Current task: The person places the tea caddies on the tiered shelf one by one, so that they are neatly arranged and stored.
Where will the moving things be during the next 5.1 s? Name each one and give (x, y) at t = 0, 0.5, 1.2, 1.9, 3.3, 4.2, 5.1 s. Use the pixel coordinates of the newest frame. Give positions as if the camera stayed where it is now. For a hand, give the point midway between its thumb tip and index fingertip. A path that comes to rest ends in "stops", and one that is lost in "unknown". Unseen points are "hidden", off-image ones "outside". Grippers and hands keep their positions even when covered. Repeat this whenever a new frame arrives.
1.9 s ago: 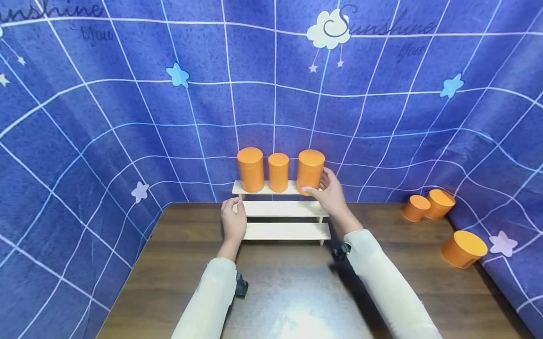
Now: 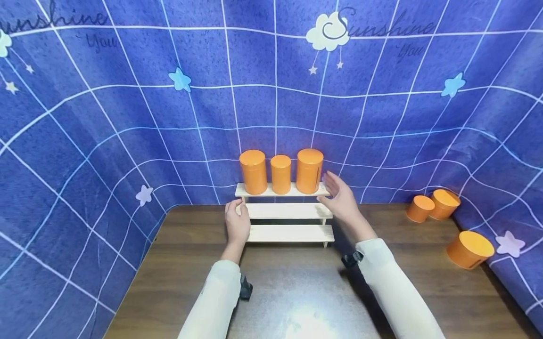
short wide orange tea caddy: (470, 250) (470, 250) (470, 250) (470, 250) (463, 238) (455, 215) (443, 206)
right hand: (318, 184) (362, 190) (416, 201) (443, 232) (463, 234) (455, 210) (439, 202)

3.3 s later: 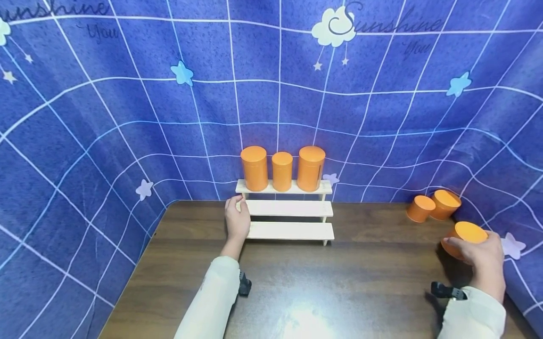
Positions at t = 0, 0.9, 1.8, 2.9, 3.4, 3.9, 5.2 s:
short wide orange tea caddy: (465, 239) (459, 216) (447, 206) (402, 202) (375, 203) (353, 207) (299, 211)
right hand: (463, 235) (457, 211) (441, 202) (394, 198) (369, 200) (346, 204) (294, 209)

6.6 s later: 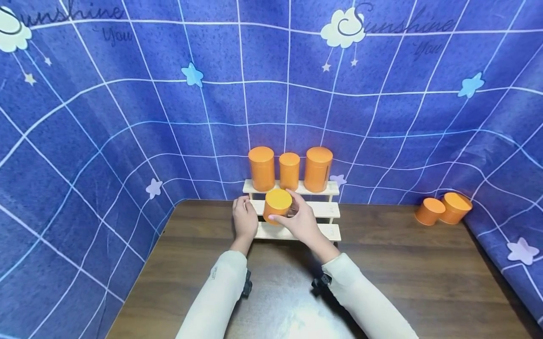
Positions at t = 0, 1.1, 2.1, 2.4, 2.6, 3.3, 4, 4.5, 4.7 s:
short wide orange tea caddy: (277, 206) (265, 204) (261, 201) stops
right hand: (272, 204) (264, 207) (260, 208) (260, 208) (260, 208) (263, 210) (264, 209) (274, 216) (280, 219)

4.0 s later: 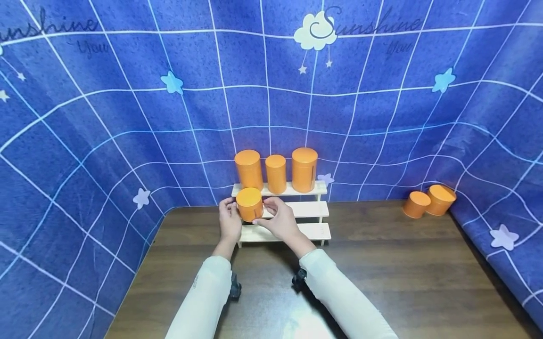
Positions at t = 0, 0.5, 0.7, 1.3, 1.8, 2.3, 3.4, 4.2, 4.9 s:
right hand: (253, 212) (263, 219) (268, 221) (287, 222) (301, 219) (321, 213) (384, 202) (400, 206) (407, 207)

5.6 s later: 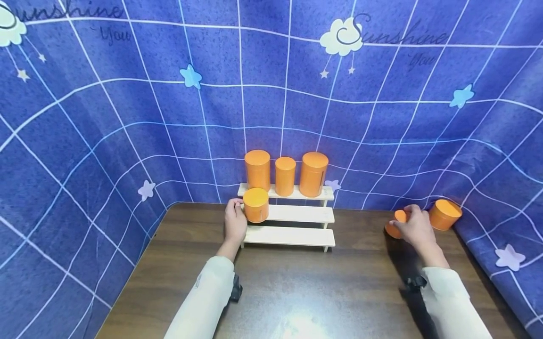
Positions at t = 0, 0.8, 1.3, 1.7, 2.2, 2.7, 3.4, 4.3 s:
small narrow orange tea caddy: (396, 223) (381, 220) (379, 217) (378, 214) (367, 212) (359, 211) (351, 211) (340, 213)
right hand: (393, 215) (378, 209) (371, 203) (361, 207) (350, 207) (348, 203) (339, 203) (333, 207)

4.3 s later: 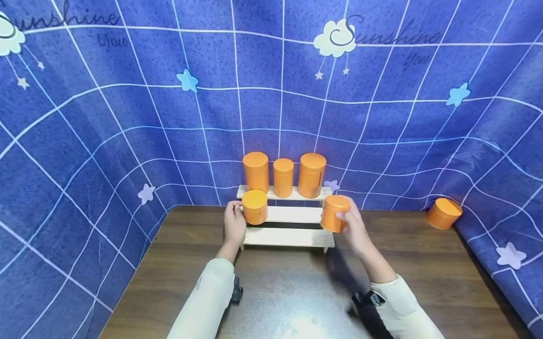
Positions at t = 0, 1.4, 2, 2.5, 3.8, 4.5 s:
small narrow orange tea caddy: (335, 214) (318, 216) (310, 216) (300, 218) (289, 211) (286, 208)
right hand: (331, 207) (313, 209) (305, 210) (296, 215) (282, 213) (280, 214)

